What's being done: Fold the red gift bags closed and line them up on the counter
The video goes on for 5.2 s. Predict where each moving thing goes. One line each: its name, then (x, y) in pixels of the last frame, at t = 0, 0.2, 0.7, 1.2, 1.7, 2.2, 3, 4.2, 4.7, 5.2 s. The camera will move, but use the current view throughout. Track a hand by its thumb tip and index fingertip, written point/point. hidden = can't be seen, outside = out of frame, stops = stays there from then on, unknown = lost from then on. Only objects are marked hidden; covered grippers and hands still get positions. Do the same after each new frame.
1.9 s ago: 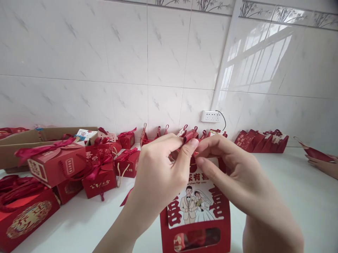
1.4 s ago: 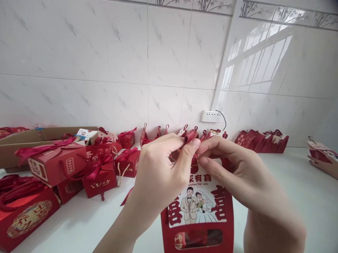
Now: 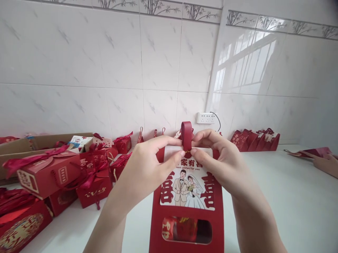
red gift bag with wedding couple card and window: (187, 200) (189, 201) (192, 200) (190, 194) (194, 201) (185, 175) (196, 162) (195, 140) (213, 140) hidden
left hand: (180, 153)/(183, 146) (180, 152)/(185, 147) (183, 150)/(186, 149) (183, 148)/(187, 148) (187, 145)/(187, 157) (161, 125)/(163, 123) (184, 138)/(182, 128) (190, 147)/(180, 118) (203, 170)/(215, 155) unknown
right hand: (193, 149)/(194, 146) (194, 150)/(197, 145) (194, 149)/(199, 141) (195, 150)/(193, 139) (191, 154)/(191, 142) (186, 152)/(182, 144) (211, 128)/(200, 122) unknown

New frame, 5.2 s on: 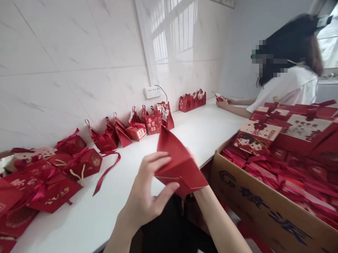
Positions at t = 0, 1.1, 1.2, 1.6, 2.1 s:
red gift bag with wedding couple card and window: (178, 163) outside outside (238, 222) (263, 227)
left hand: (173, 179)/(169, 158) outside outside (236, 251)/(207, 207) (257, 246)/(238, 217)

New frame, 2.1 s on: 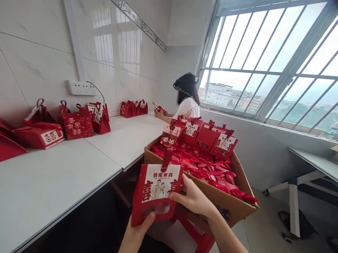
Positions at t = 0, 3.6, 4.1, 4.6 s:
red gift bag with wedding couple card and window: (99, 118) (102, 125) (31, 125) outside
right hand: (168, 196)/(165, 176) (102, 118)/(105, 117) (24, 108)/(31, 120) outside

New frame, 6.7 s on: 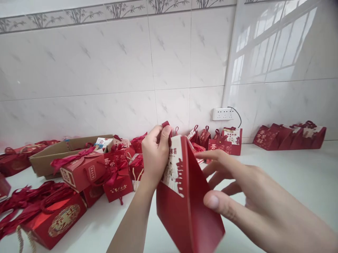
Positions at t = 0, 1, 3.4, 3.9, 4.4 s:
red gift bag with wedding couple card and window: (186, 193) (221, 142) (271, 170) (258, 168) (215, 157)
left hand: (173, 127)/(172, 141) (212, 157)/(199, 119) (277, 227)/(309, 244) (265, 222)/(284, 243) (187, 151)/(182, 121)
right hand: (197, 191)/(196, 175) (226, 121)/(219, 126) unknown

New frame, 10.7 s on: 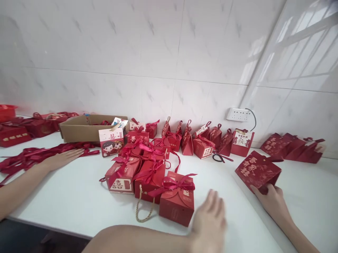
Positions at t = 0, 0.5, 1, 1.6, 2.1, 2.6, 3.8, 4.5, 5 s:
red floral gift bag with gold characters: (257, 172) (258, 172) (231, 141) (234, 167) (241, 188) (193, 168) (214, 169) (202, 159) (204, 157)
red gift box with ribbon bow: (177, 200) (157, 174) (161, 174) stops
left hand: (223, 229)/(225, 222) (181, 196)/(177, 192) (215, 124)/(213, 123) (209, 127)/(204, 128) (213, 128)/(209, 131) (194, 131)/(190, 134) (189, 129)/(193, 125) (187, 133)/(185, 127) (185, 133)/(186, 128)
right hand: (252, 184)/(261, 188) (257, 184)/(264, 186) (236, 150)/(224, 146) (205, 154)/(206, 175) (222, 165)/(208, 178) (210, 171)/(202, 169) unknown

